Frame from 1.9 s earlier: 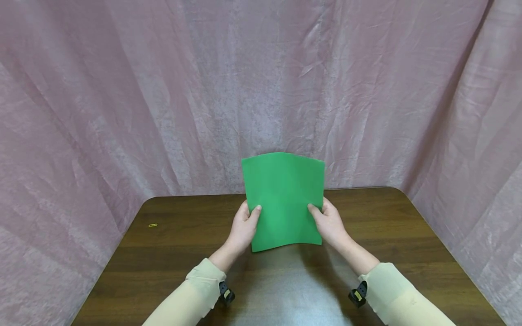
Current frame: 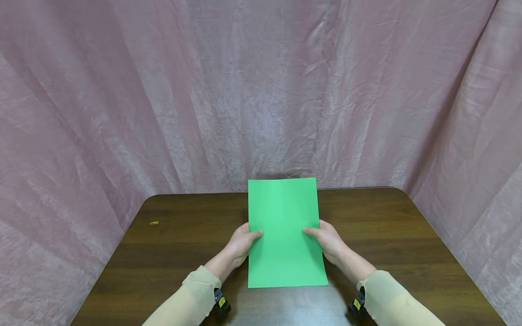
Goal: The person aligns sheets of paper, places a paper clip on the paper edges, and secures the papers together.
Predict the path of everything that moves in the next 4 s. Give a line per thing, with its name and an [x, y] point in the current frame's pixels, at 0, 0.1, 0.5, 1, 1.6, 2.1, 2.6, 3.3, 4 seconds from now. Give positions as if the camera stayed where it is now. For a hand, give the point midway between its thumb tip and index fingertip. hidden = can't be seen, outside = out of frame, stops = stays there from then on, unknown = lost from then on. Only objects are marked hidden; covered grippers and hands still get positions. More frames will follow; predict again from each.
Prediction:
left hand: [258, 227] [258, 227] [259, 228] [259, 229] [258, 229] [258, 229] [257, 229] [255, 229] [236, 218]

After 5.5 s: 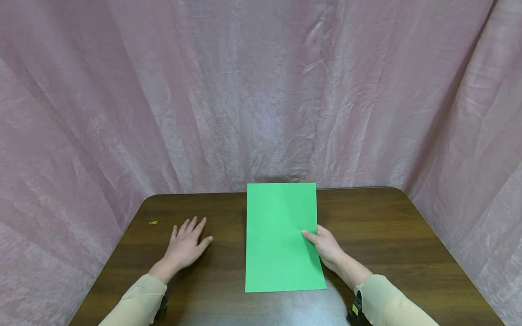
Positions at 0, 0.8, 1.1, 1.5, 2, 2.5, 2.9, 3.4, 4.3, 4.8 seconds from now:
left hand: [206, 227] [184, 230] unknown

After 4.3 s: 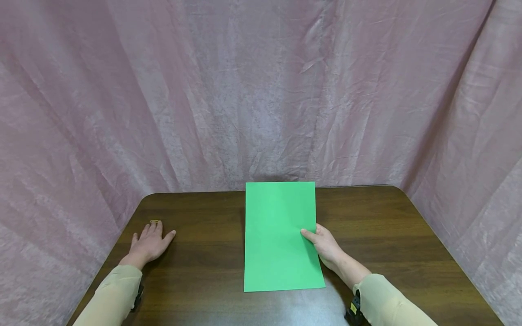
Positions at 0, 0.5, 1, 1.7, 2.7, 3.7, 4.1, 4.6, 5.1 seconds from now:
yellow paper clip: [157, 221] [160, 221] [176, 220] [204, 223] [221, 229] stops

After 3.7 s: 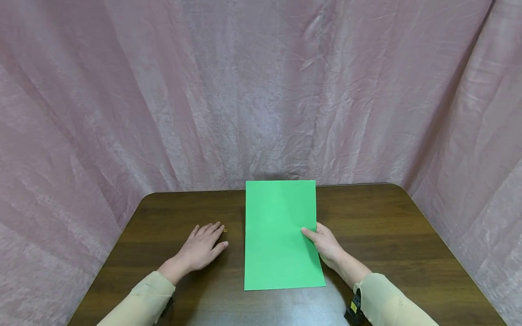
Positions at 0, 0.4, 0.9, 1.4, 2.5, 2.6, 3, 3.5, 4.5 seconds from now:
left hand: [224, 234] [218, 227] [219, 226] [220, 227] [219, 230] [219, 230] [220, 231] [220, 232] [218, 220]

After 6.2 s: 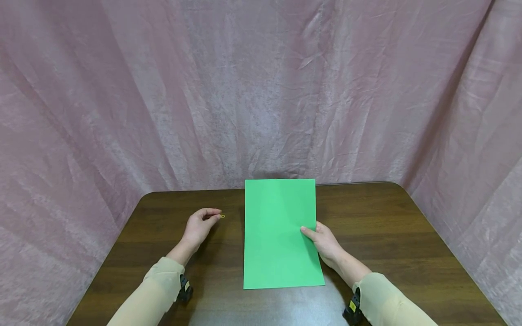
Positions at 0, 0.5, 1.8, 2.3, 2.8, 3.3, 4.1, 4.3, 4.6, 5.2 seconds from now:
yellow paper clip: [222, 216] [223, 214] [228, 202] [229, 198] [229, 191] [232, 188] stops
left hand: [218, 213] [219, 211] [224, 200] [224, 196] [225, 188] [227, 185] stops

